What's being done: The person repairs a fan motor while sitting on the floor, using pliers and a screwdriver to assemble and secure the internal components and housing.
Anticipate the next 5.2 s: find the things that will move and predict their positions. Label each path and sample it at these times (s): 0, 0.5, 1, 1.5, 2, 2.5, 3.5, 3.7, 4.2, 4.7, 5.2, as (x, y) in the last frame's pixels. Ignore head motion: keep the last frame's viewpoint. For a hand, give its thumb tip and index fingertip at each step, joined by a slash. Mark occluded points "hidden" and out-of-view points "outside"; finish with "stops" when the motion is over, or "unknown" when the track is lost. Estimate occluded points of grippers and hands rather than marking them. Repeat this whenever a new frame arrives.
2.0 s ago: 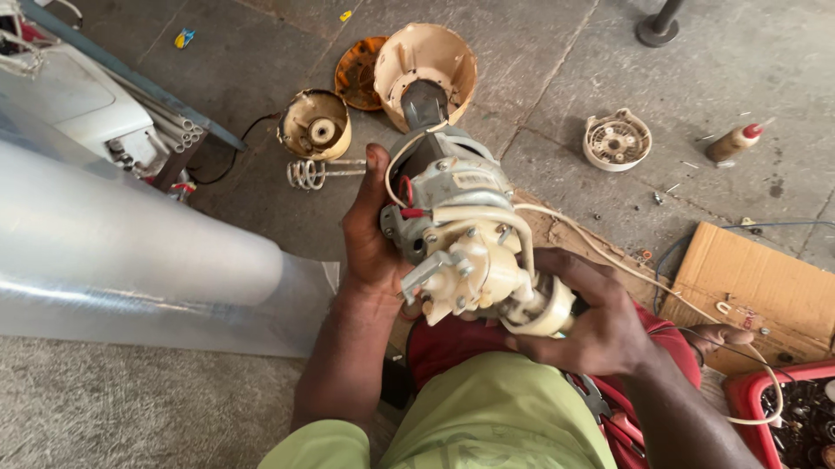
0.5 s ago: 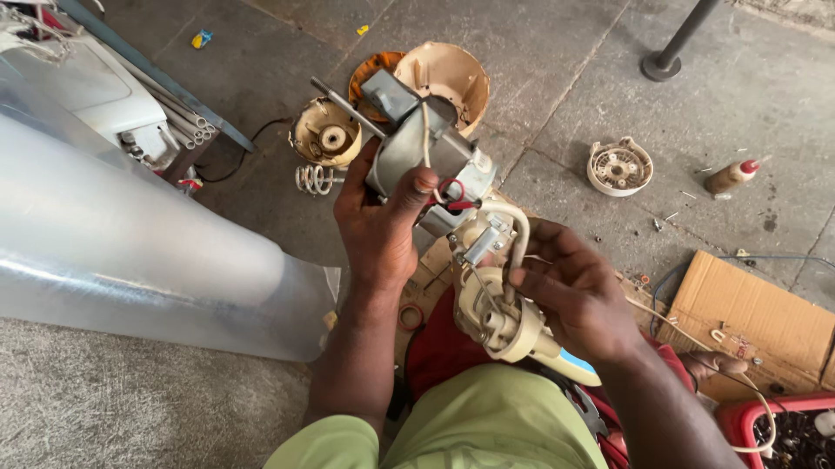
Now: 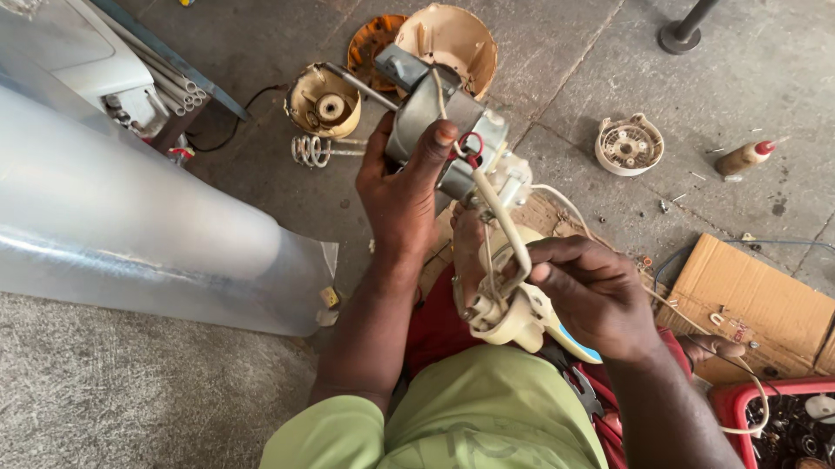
silver fan motor: (450, 141) (474, 148) (486, 151) (435, 152) (415, 183) (448, 226) (495, 284) (492, 298) (491, 305) (488, 319) (471, 317)
cream fan base with blue panel: (532, 319) (561, 303) (565, 307) (552, 297) (532, 304) (567, 340) (591, 351) (586, 354) (582, 356) (582, 353) (580, 347)
left hand: (444, 130)/(415, 97) (436, 142)/(447, 134) (493, 203)/(484, 144) (392, 189)/(409, 153) (351, 233)/(391, 187) (384, 262)/(499, 180) (435, 349)/(506, 213) (413, 375)/(484, 228) (433, 362)/(489, 227) (429, 376)/(475, 234) (407, 352)/(509, 247)
right hand: (539, 275)/(523, 260) (494, 261)/(482, 264) (505, 247)/(493, 252) (449, 310)/(481, 251) (544, 313)/(542, 231) (647, 309)/(558, 256) (677, 286)/(597, 240) (664, 285)/(587, 241) (658, 289)/(581, 242) (648, 287)/(576, 247) (617, 270)/(559, 247)

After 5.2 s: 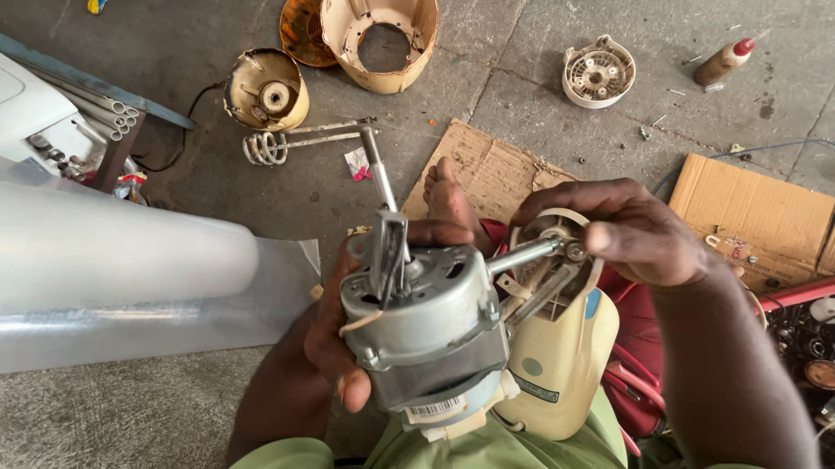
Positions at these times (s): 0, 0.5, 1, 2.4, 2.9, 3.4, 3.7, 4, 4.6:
silver fan motor: (427, 334) (410, 338) (411, 335) (421, 327) (436, 327) (424, 327) (420, 325) (406, 277) (406, 248)
left hand: (352, 400)/(462, 237) (348, 398)/(438, 238) (349, 382)/(433, 239) (362, 372)/(453, 238) (374, 367)/(468, 242) (373, 353)/(447, 238) (354, 333)/(432, 241) (334, 249)/(385, 232) (355, 215)/(406, 187)
right hand: (585, 240)/(522, 219) (574, 240)/(521, 221) (571, 252)/(523, 225) (531, 246)/(498, 229) (536, 248)/(508, 255) (515, 263)/(502, 258) (513, 258)/(497, 259) (524, 247)/(514, 248) (507, 245)/(544, 163)

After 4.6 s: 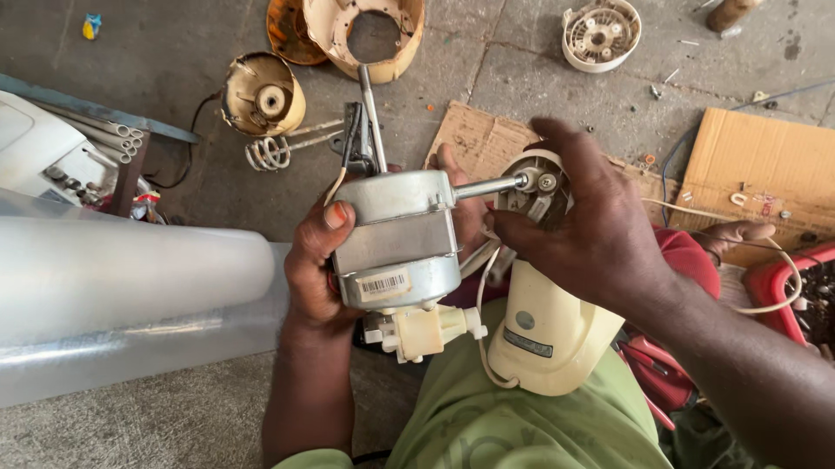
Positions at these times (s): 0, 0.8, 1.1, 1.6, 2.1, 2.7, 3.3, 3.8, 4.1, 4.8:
silver fan motor: (395, 241) (430, 252) (432, 249) (423, 260) (419, 269) (411, 277) (411, 277) (442, 283) (437, 256) (446, 246)
cream fan base with blue panel: (555, 297) (557, 309) (550, 304) (555, 308) (551, 308) (547, 310) (562, 314) stops
left hand: (338, 213)/(391, 179) (385, 216)/(454, 169) (392, 213)/(455, 163) (381, 227)/(441, 174) (390, 251)/(424, 184) (390, 260)/(408, 208) (387, 268)/(399, 225) (447, 295)/(446, 224) (433, 234)/(451, 200) (448, 213)/(460, 195)
right hand: (501, 228)/(532, 138) (526, 247)/(558, 179) (522, 242)/(563, 176) (559, 208)/(543, 201) (533, 219)/(523, 212) (511, 216)/(508, 210) (518, 231)/(512, 224) (526, 231)/(517, 219) (526, 230)/(519, 218) (533, 228)/(526, 218)

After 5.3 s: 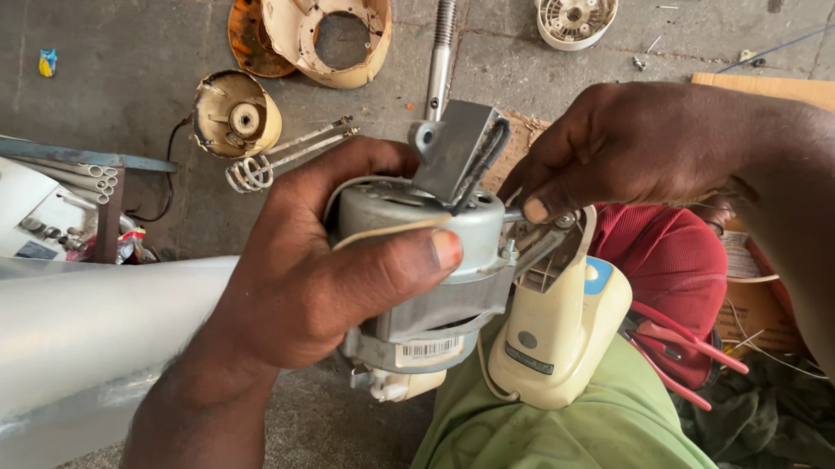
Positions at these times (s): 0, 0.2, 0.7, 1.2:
silver fan motor: (424, 276) (421, 286) (401, 283) (391, 295)
left hand: (431, 256)/(439, 206) (439, 276)/(437, 224) (381, 270)/(401, 241) (419, 296)/(437, 225)
right hand: (524, 222)/(509, 205) (518, 220)/(514, 206) (523, 217)/(509, 211) (524, 222)/(522, 225)

